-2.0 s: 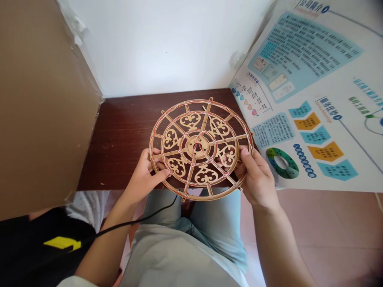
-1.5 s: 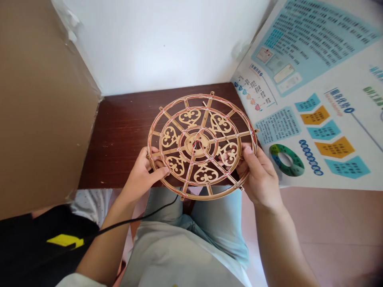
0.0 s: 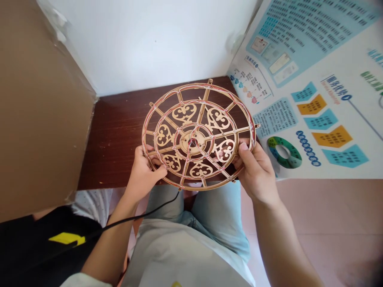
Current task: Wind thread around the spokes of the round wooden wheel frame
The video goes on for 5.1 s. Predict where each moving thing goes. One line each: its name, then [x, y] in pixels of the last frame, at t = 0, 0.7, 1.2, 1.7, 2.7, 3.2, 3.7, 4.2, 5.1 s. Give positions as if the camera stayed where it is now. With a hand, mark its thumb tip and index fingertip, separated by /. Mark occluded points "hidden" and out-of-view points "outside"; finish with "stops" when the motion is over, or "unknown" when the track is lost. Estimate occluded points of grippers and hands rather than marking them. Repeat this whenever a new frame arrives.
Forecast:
round wooden wheel frame: [193, 142] [194, 141] [195, 140] [182, 152] [178, 155] [179, 157] [181, 158] [182, 161] [185, 162]
left hand: [167, 166]/[152, 151] [168, 167]/[154, 150] [162, 154]/[149, 149] [153, 157]/[152, 154] [155, 158]/[157, 155] stops
right hand: [241, 143]/[233, 144] [242, 140]/[234, 142] [242, 151]/[232, 148] [198, 173]/[181, 165] [165, 160]/[157, 160] [163, 160]/[158, 162] [164, 161]/[159, 161] [163, 163]/[160, 163] [165, 162]/[161, 164]

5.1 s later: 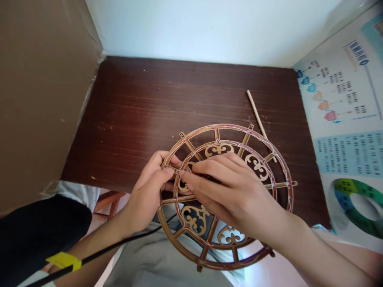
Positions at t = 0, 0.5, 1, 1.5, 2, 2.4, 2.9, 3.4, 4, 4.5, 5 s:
left hand: [176, 168]/[178, 165] [178, 170]/[176, 164] [184, 165]/[173, 164] [183, 169]/[171, 164] [181, 176]/[172, 162] [186, 176]/[169, 167] [183, 177]/[164, 171] [182, 177]/[164, 171] [185, 179]/[166, 170] stops
right hand: [192, 184]/[183, 181] [194, 176]/[189, 174] [304, 159]/[331, 132] [294, 172]/[292, 156] [304, 177]/[298, 160] [309, 180]/[297, 162] [306, 182]/[298, 164] [309, 183]/[298, 165] [311, 183]/[299, 166] [308, 182]/[300, 166] [316, 185]/[298, 166]

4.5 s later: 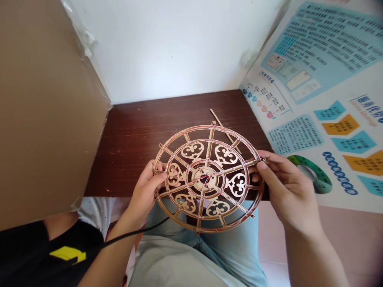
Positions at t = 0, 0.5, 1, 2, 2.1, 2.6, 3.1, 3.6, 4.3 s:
round wooden wheel frame: [205, 179] [204, 180] [207, 179] [211, 198] [212, 199] [212, 198] [212, 199] [198, 162] [202, 166]
left hand: [170, 173]/[160, 172] [171, 172]/[159, 171] [175, 173]/[160, 170] [178, 175]/[171, 176] [178, 176]/[172, 176] [176, 175]/[170, 176] [177, 175]/[170, 175] [162, 162]/[158, 165] [156, 160]/[160, 166]
right hand: [255, 162]/[252, 153] [257, 162]/[251, 153] [266, 159]/[249, 150] [257, 163]/[245, 157] [257, 163]/[245, 156] [260, 163]/[246, 155] [262, 165]/[249, 152] [271, 162]/[251, 152] [268, 158]/[253, 172]

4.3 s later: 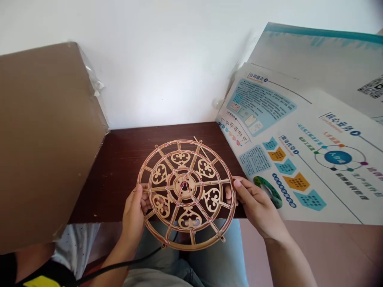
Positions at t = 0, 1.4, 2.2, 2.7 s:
round wooden wheel frame: [185, 186] [188, 188] [191, 192] [190, 191]
left hand: [146, 181]/[149, 187] [149, 188]/[148, 197] [150, 191]/[152, 200] [150, 193]/[151, 198]
right hand: [233, 178]/[226, 190] [222, 181]/[226, 177] [224, 187]/[228, 183] [225, 188]/[229, 182]

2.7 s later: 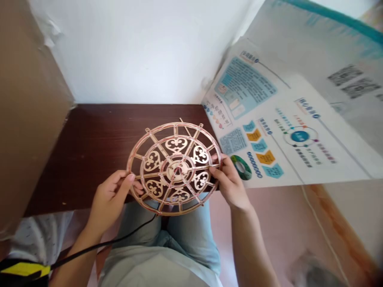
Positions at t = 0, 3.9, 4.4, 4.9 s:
round wooden wheel frame: [178, 171] [171, 164] stops
right hand: [210, 166]/[213, 161] [198, 155]/[196, 152] [198, 154]/[196, 151] [197, 152]/[194, 152]

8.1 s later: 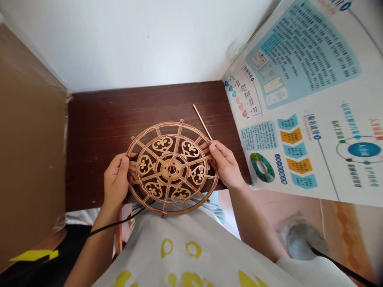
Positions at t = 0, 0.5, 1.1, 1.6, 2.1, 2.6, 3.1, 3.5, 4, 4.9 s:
round wooden wheel frame: [172, 169] [173, 168] [173, 161] [170, 161] [166, 157] [165, 162] [170, 166] [175, 164] [180, 157] [181, 160]
left hand: [129, 155]/[135, 156] [131, 156]/[131, 153] [129, 158]/[130, 150] [128, 162]/[127, 149] [120, 158]/[122, 151] [118, 162]/[119, 153] [124, 162]/[127, 155] [139, 175]/[143, 164] [150, 182]/[151, 171] [162, 187]/[148, 176]
right hand: [209, 144]/[201, 150] [211, 142]/[203, 149] [216, 140]/[205, 145] [216, 145]/[204, 147] [212, 145]/[201, 146] [207, 155]/[199, 150] [208, 153]/[202, 152] [214, 148]/[207, 148] [224, 144]/[215, 143] [227, 151]/[218, 148]

